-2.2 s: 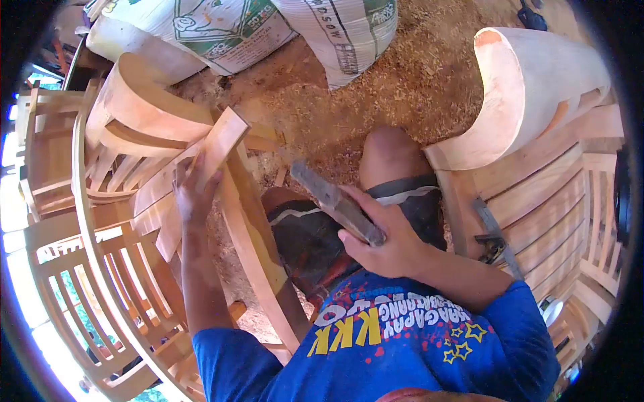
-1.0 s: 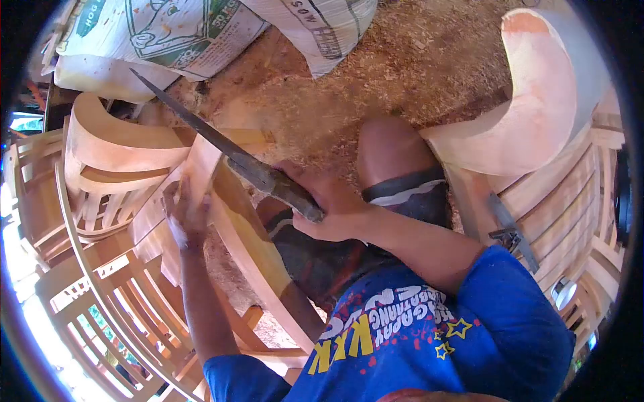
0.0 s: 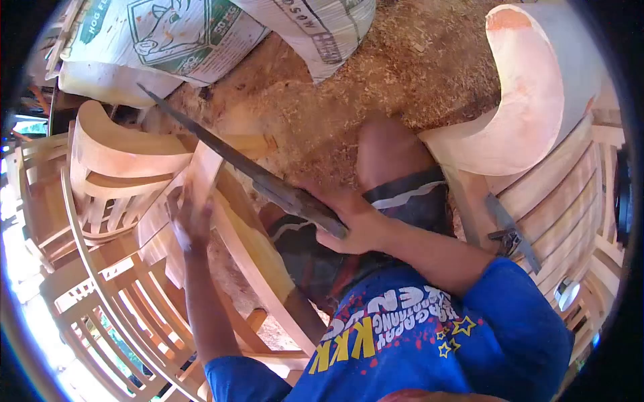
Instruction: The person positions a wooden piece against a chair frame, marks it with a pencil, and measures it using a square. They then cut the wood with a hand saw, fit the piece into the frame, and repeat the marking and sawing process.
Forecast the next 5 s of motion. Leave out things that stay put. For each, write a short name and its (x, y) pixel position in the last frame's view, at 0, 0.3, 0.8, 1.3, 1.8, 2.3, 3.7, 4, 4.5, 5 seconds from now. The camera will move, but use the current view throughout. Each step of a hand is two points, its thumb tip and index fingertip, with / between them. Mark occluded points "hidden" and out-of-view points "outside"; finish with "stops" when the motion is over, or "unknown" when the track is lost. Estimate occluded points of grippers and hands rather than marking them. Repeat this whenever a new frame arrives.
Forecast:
hand saw: (236, 159) (226, 155) (210, 148) (220, 151) (211, 145) (192, 153) (207, 140) (201, 138) (236, 159) (237, 157)
right hand: (321, 232)/(298, 185) (309, 227)/(286, 175) (297, 214)/(271, 167) (302, 212)/(281, 169) (298, 213)/(273, 165) (287, 208)/(264, 164) (293, 207)/(268, 163) (288, 206)/(262, 159) (320, 217)/(298, 175) (310, 206)/(295, 159)

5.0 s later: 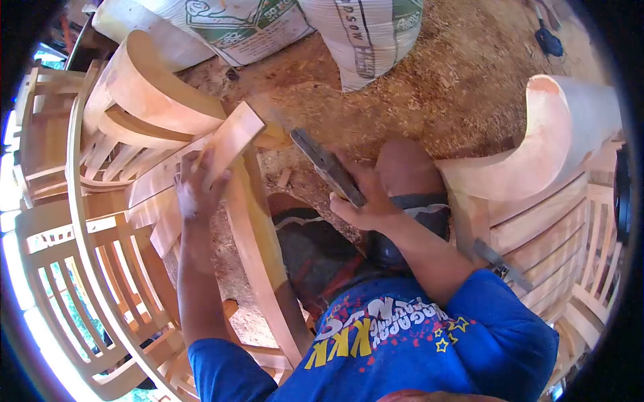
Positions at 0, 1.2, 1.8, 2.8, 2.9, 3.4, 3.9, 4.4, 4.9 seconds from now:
hand saw: (292, 131) (518, 219) (610, 165) (610, 156) (618, 196) (598, 230) stops
short wooden slat: (204, 176) (195, 184) (192, 210) (203, 252) (195, 271) (204, 246) (179, 233) stops
left hand: (226, 175)/(212, 148) (225, 172)/(204, 146) (227, 201)/(201, 180) (224, 259)/(202, 229) (212, 286)/(173, 237) (140, 232)/(150, 220) (153, 243)/(157, 237) (153, 235)/(161, 233) (153, 237)/(160, 232)
right hand: (332, 200)/(328, 152) (506, 331)/(493, 224) (548, 254)/(580, 241) (566, 231)/(576, 218) (567, 237)/(577, 216) (320, 298)/(295, 241) (228, 245)/(209, 226) (224, 242)/(204, 215) (229, 248)/(206, 220)

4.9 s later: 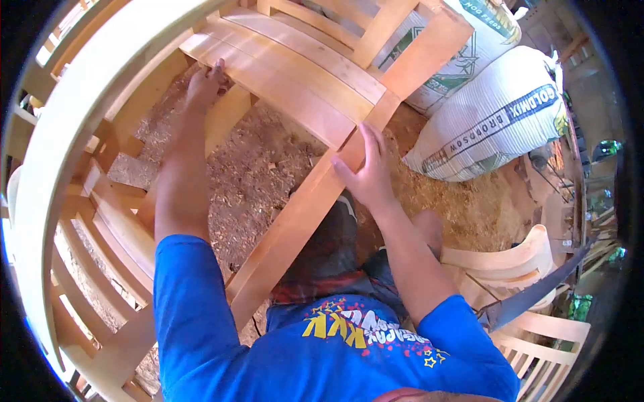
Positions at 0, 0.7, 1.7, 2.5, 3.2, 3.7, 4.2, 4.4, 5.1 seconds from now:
short wooden slat: (277, 90) (272, 87) (254, 94) (279, 87) stops
left hand: (223, 61)/(222, 68) (251, 76)/(220, 73) (243, 63)/(228, 55) (403, 192)/(398, 168) (320, 204)/(322, 203) (317, 203)/(320, 202) (319, 204)/(322, 203) (326, 215)/(327, 215) (305, 101)/(280, 102)
right hand: (337, 159)/(364, 124) (470, 255)/(478, 243) (534, 219)/(539, 216) (534, 221)/(539, 214) (538, 221)/(539, 218) (536, 221)/(539, 217) (538, 222)/(539, 219) stops

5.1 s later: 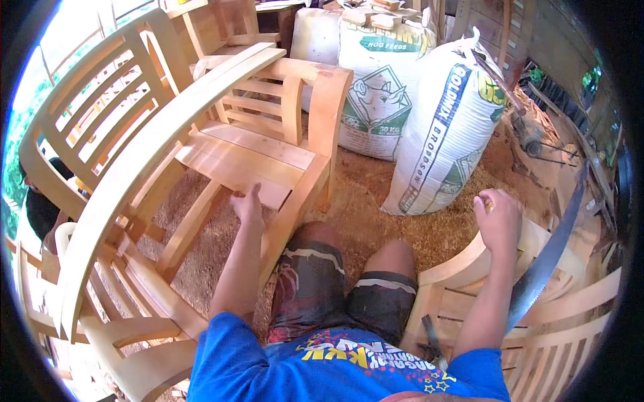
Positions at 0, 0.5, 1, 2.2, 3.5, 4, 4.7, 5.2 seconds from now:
short wooden slat: (231, 175) (233, 197) (261, 232) outside hidden hidden hidden hidden
long curved wooden plank: (141, 156) (141, 156) (141, 156) (141, 156) (141, 156) (141, 156) (133, 176) (142, 165)
left hand: (253, 182)/(241, 186) (264, 213)/(267, 206) (259, 234)/(256, 221) outside (109, 261)/(103, 250) (102, 247)/(93, 236) (155, 168)/(141, 134) (140, 166)/(138, 149)
right hand: (480, 201)/(484, 197) (478, 199)/(484, 191) (479, 199)/(484, 191) (481, 190)/(487, 181) (479, 205)/(486, 197) (477, 206)/(483, 199) (475, 199)/(481, 194) (479, 204)/(485, 199)

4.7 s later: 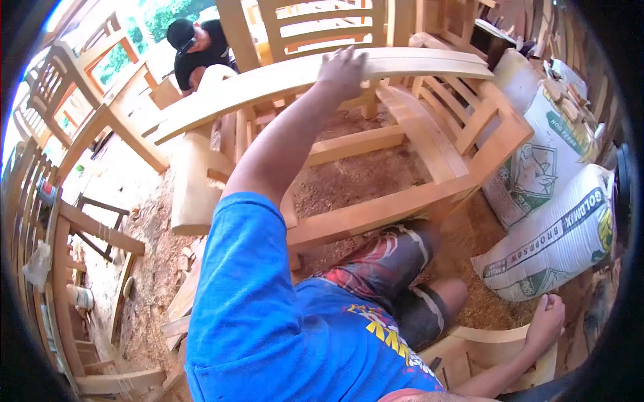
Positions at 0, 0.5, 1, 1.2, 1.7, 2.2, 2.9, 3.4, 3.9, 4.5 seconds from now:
long curved wooden plank: (322, 76) (345, 73) (323, 76) (336, 80) (488, 134) (575, 180) (499, 158) (472, 173) (441, 174) (431, 168)
left hand: (358, 84)/(364, 52) (348, 73)/(354, 61) (350, 74)/(355, 61) (357, 75)/(369, 61) (538, 152)/(528, 128) (596, 169)/(596, 138) (513, 159)/(507, 151) (468, 151)/(454, 143) (423, 129)/(412, 130) (416, 127)/(399, 125)
right hand: (547, 296)/(552, 297) (547, 300)/(552, 301) (547, 299)/(552, 299) (548, 300)/(553, 299) (547, 303)/(554, 303) (546, 300)/(556, 297) (516, 280)/(524, 259) (497, 294)/(500, 288) (475, 247)/(482, 236) (456, 226)/(463, 218)

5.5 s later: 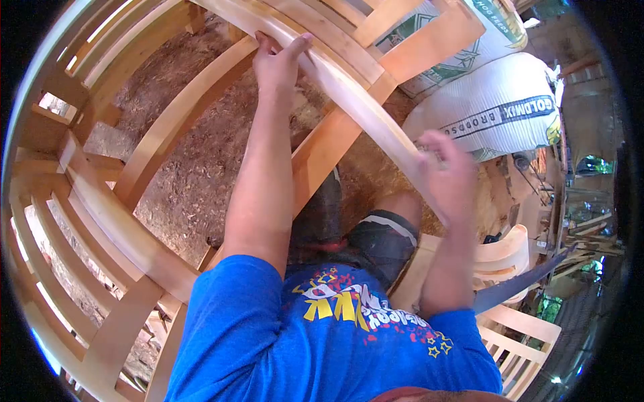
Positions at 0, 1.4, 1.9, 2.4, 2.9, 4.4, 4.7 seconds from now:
long curved wooden plank: (367, 111) (381, 133) (370, 110) (369, 111) (370, 111) (374, 117) (376, 115)
yellow pencil: hidden hidden (371, 155) (354, 136) stops
right hand: (423, 156)/(427, 135) (416, 335)/(421, 330) (360, 151)/(364, 143) (347, 133)/(352, 129) stops

